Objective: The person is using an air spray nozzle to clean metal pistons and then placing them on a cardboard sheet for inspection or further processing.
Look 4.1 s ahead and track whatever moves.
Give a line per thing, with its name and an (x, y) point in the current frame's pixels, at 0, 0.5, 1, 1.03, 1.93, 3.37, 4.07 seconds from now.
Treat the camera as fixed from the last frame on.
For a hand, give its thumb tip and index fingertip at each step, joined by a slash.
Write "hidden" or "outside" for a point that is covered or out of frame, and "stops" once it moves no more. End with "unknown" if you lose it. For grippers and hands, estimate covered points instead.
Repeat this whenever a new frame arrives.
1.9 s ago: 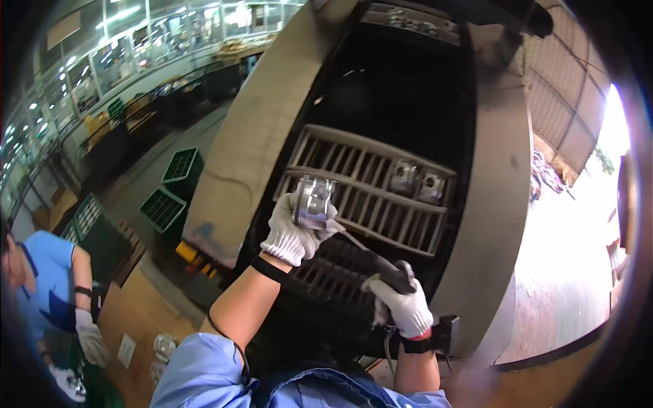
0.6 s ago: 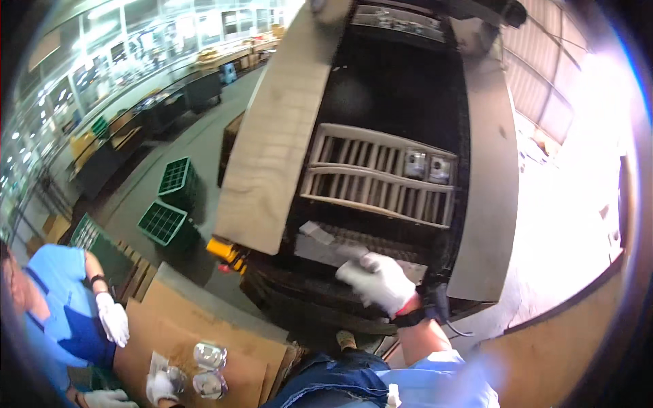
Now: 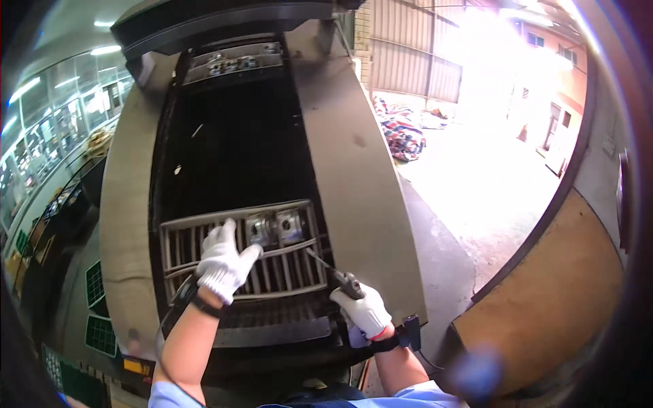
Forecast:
air spray nozzle: (345, 282) (352, 285) (245, 366) (241, 371) (212, 389) (285, 337) (207, 394)
metal piston: (261, 230) (247, 241) (169, 345) (168, 353) outside hidden hidden
metal piston: (290, 226) (290, 226) (290, 226) (290, 226) (290, 226) (214, 311) outside
left hand: (253, 250)/(228, 223) (225, 237)/(237, 231) (157, 334)/(176, 326) (155, 339)/(173, 330) outside (208, 298)/(223, 291) (146, 407)/(145, 399)
right hand: (335, 296)/(338, 298) (338, 299)/(339, 301) (241, 385)/(245, 385) (239, 389)/(244, 389) outside/(211, 393) (278, 357)/(276, 357) outside

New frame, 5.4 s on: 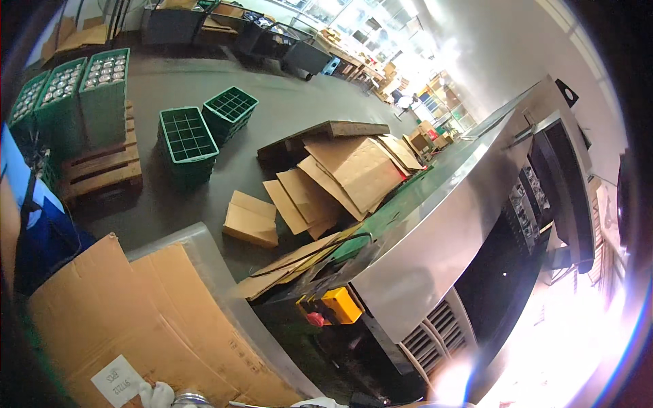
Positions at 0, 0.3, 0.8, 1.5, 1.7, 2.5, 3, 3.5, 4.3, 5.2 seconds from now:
air spray nozzle: hidden hidden (286, 398) outside outside (287, 404) outside (273, 402) (283, 407) (288, 405)
metal piston: (190, 401) (192, 399) (186, 402) hidden hidden hidden hidden outside stops
left hand: (180, 401)/(165, 387) (184, 407)/(165, 392) (165, 390)/(155, 375) (209, 388)/(183, 366) (208, 387)/(184, 365) (158, 389)/(127, 363) (147, 384)/(112, 356) (218, 382)/(209, 371) (223, 373)/(206, 359) (226, 378)/(211, 365)
right hand: (289, 404)/(295, 406) (290, 403)/(296, 404) (283, 407)/(279, 405) outside outside outside outside outside outside outside

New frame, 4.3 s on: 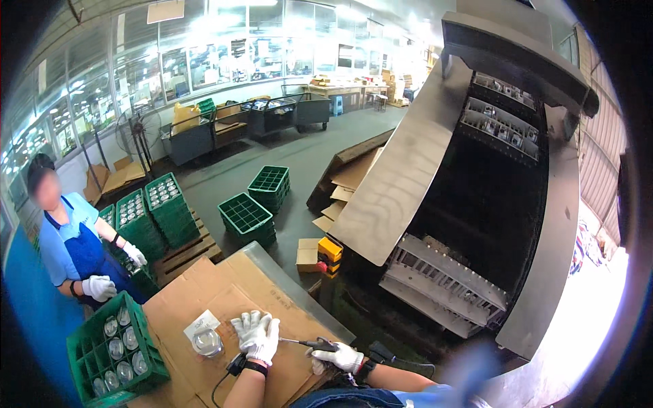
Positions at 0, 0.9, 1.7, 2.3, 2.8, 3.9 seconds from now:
left hand: (277, 324)/(268, 319) (277, 325)/(268, 319) (274, 322)/(266, 332) (282, 326)/(273, 333) (280, 326)/(274, 336) (281, 324)/(273, 319)

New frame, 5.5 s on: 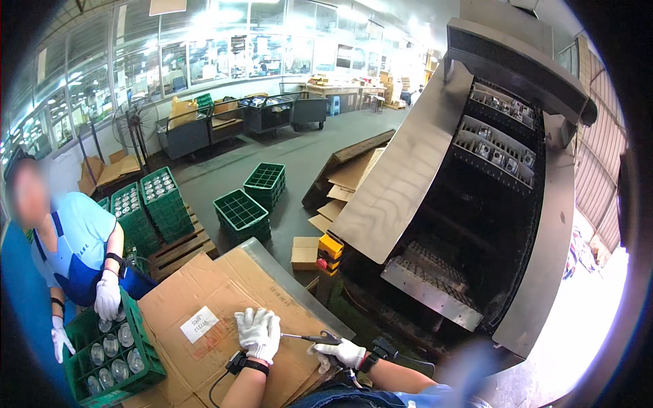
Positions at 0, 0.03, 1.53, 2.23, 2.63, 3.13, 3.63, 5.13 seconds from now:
air spray nozzle: (322, 340) (323, 340) (323, 339) (324, 339) (323, 339) (321, 340) (390, 325) (549, 204)
left hand: (277, 320)/(271, 318) (277, 320)/(271, 318) (277, 320)/(272, 319) (277, 320)/(271, 317) (276, 319)/(271, 317) (275, 320)/(270, 319) (272, 320)/(268, 317) (473, 166)/(462, 156)
right hand: (315, 347)/(310, 353) (315, 347)/(310, 353) (316, 347)/(311, 352) (317, 347)/(310, 352) (316, 347)/(310, 353) (313, 348)/(308, 352) (388, 335)/(382, 327) (545, 208)/(544, 218)

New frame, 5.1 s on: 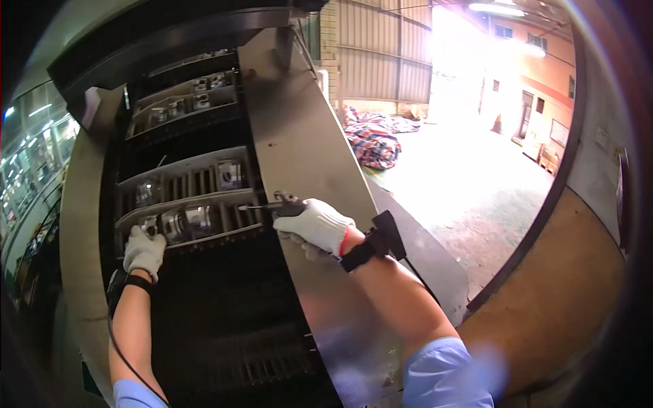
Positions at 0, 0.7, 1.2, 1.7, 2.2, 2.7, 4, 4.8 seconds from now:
air spray nozzle: (285, 206) (279, 239) (231, 390) outside outside outside (289, 291) outside
metal piston: (149, 226) (136, 275) (145, 370) outside hidden hidden hidden hidden
metal piston: (175, 225) (175, 225) (175, 225) (175, 225) (175, 225) (175, 225) (159, 272) outside
left hand: (157, 237)/(140, 232) (148, 273)/(124, 256) (169, 366)/(132, 342) (152, 405)/(112, 384) outside unknown
right hand: (278, 223)/(289, 235) (273, 263)/(281, 268) (225, 406)/(231, 402) outside outside outside (277, 315)/(283, 318) outside

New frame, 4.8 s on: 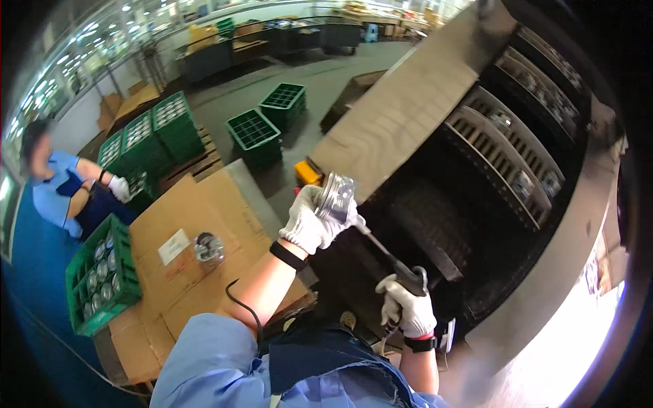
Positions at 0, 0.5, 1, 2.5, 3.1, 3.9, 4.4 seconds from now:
air spray nozzle: (405, 275) (312, 289) (352, 283) (282, 284) (480, 230) (537, 275) (516, 270)
metal piston: (208, 249) (208, 249) (208, 249) (171, 272) hidden hidden hidden
metal piston: (336, 198) (248, 226) (218, 206) (207, 254) hidden hidden hidden
metal piston: (522, 185) (522, 185) (522, 185) (522, 185) (522, 185) (518, 189) (506, 175)
left hand: (316, 189)/(340, 186) (255, 240)/(254, 225) (209, 206)/(208, 198) (193, 250)/(196, 244) (204, 240)/(196, 229) (512, 203)/(515, 166) (493, 155)/(513, 177)
right hand: (386, 284)/(382, 287) (304, 302)/(307, 305) (340, 298)/(338, 296) (277, 296)/(285, 301) (473, 249)/(469, 248) (529, 274)/(525, 275) (504, 269)/(497, 272)

